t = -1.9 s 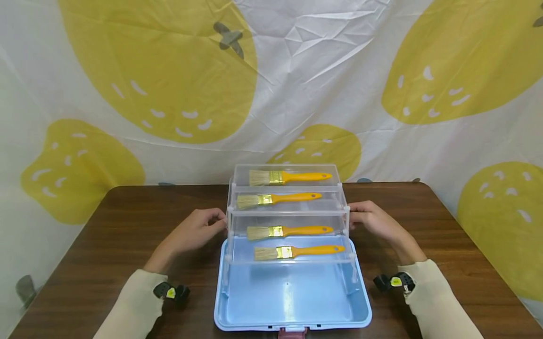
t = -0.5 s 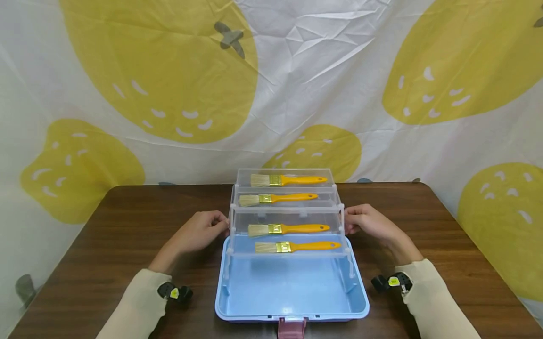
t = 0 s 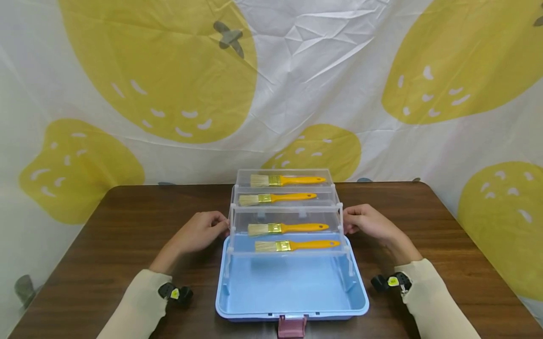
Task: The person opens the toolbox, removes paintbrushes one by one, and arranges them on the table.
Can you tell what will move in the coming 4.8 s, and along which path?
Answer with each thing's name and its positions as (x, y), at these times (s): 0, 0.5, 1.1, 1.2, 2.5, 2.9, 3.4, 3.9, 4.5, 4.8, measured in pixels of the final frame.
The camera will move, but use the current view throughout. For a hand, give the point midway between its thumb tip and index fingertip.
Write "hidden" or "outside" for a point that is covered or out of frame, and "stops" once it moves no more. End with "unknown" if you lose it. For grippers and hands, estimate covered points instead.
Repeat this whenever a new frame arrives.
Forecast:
left hand: (235, 222) (234, 225) (234, 225) (234, 225) (232, 223) (232, 218) (237, 226) (238, 236) stops
right hand: (339, 218) (340, 219) (340, 219) (340, 219) (343, 216) (352, 206) (345, 204) (330, 217) (312, 232) (309, 237)

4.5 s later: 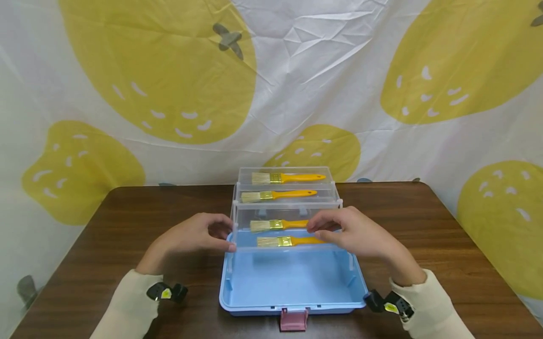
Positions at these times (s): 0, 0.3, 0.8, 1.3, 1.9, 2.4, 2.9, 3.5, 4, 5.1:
yellow-handled paintbrush: (299, 241) (298, 241) (299, 244) (300, 243) (301, 242) (308, 239) (318, 221) (332, 200) (351, 190) (361, 200)
right hand: (312, 228) (309, 233) (310, 239) (310, 240) (309, 243) (316, 237) (326, 219) (337, 202) (352, 193) (359, 202)

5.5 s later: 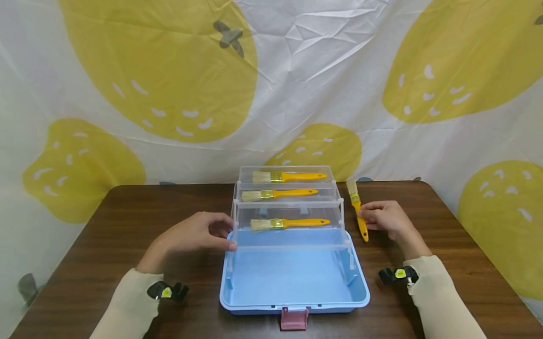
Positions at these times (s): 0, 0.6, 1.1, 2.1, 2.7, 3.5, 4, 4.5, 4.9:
right hand: (357, 210) (356, 213) (355, 213) (357, 214) (358, 214) (358, 211) (359, 202) (350, 198) (341, 202)

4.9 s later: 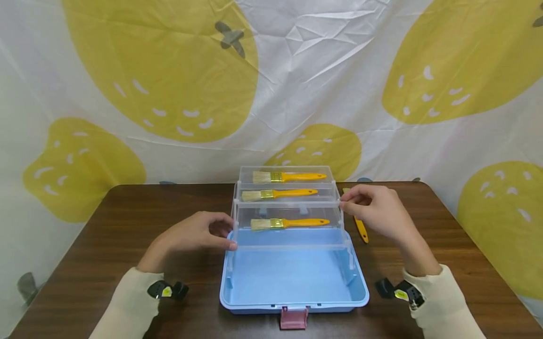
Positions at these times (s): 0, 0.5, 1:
right hand: (340, 202) (326, 213) (315, 217)

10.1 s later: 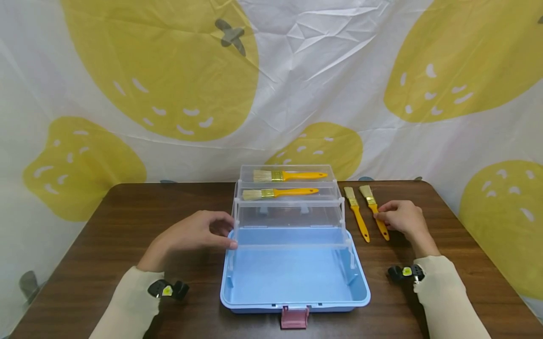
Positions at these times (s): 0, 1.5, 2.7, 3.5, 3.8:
right hand: (376, 212) (376, 212) (354, 193) (340, 197) unknown

